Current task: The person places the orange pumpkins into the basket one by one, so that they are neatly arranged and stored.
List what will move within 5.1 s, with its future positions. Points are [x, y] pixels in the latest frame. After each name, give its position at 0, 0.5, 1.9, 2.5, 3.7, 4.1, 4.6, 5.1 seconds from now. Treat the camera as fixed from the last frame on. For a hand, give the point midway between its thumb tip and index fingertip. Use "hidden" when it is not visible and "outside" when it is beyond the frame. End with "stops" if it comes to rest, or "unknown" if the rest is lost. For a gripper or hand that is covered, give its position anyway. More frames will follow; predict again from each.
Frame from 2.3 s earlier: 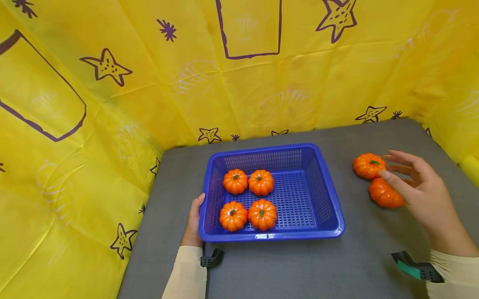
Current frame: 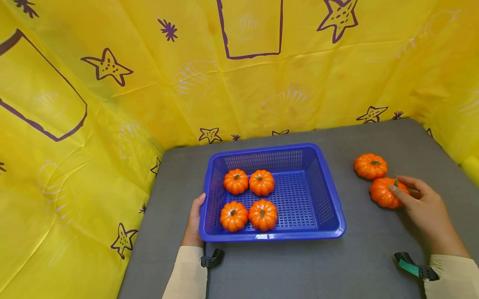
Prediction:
small orange pumpkin: [389, 193] [390, 192] [377, 183] [356, 182] [326, 174] [317, 172] [306, 171] [298, 167]
right hand: [393, 184] [394, 183] [383, 173] [360, 172] [327, 164] [318, 161] [306, 160] [297, 155]

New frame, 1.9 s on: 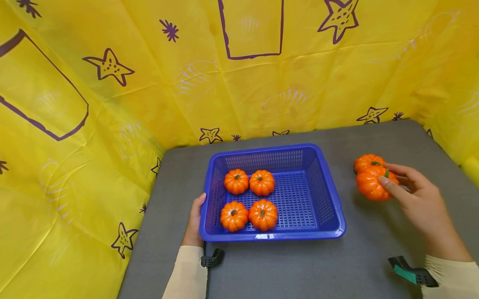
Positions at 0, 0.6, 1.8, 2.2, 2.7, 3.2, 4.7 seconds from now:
small orange pumpkin: [377, 183] [356, 182] [326, 174] [317, 172] [307, 171] [298, 166] [286, 169]
right hand: [383, 174] [360, 172] [328, 164] [318, 161] [306, 160] [297, 155] [281, 159]

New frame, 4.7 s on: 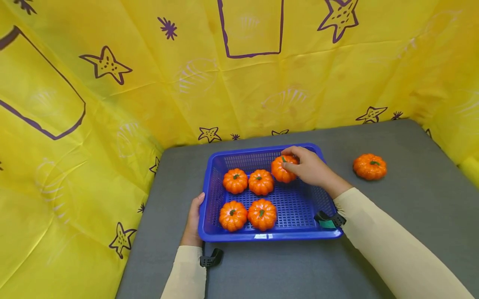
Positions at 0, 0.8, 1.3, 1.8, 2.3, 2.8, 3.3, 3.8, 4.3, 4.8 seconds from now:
right hand: [280, 159] [280, 167] [281, 171] [281, 169] [280, 164] [281, 157] [286, 149] [291, 144] [295, 142] [308, 141]

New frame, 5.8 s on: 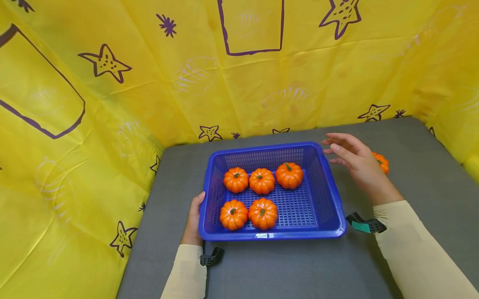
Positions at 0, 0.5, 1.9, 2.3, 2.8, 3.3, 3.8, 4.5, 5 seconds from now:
right hand: [328, 141] [335, 146] [382, 143] [385, 147] [375, 153] [373, 158] [374, 158] stops

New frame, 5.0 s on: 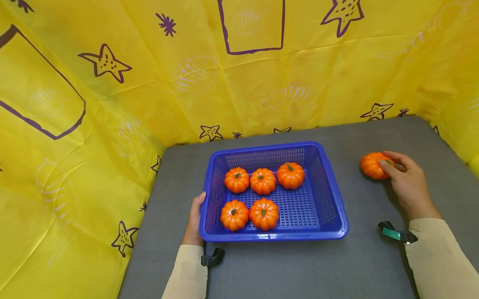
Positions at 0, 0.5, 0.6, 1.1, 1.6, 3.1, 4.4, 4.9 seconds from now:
small orange pumpkin: [377, 165] [373, 166] [372, 165] [369, 163] [366, 159] [339, 166] [301, 190] [294, 199]
right hand: [380, 157] [375, 157] [375, 156] [372, 154] [370, 150] [340, 157] [300, 183] [290, 192]

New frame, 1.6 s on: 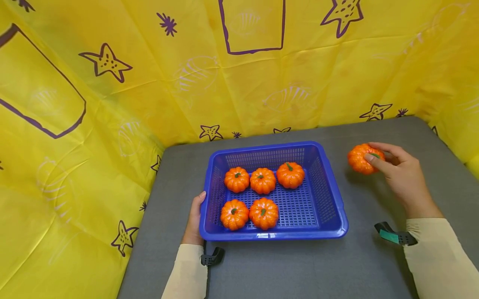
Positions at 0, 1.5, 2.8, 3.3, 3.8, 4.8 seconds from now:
small orange pumpkin: [365, 159] [338, 165] [301, 189] [294, 198] [294, 205] [296, 214]
right hand: [369, 150] [340, 157] [300, 182] [290, 191] [288, 198] [288, 213]

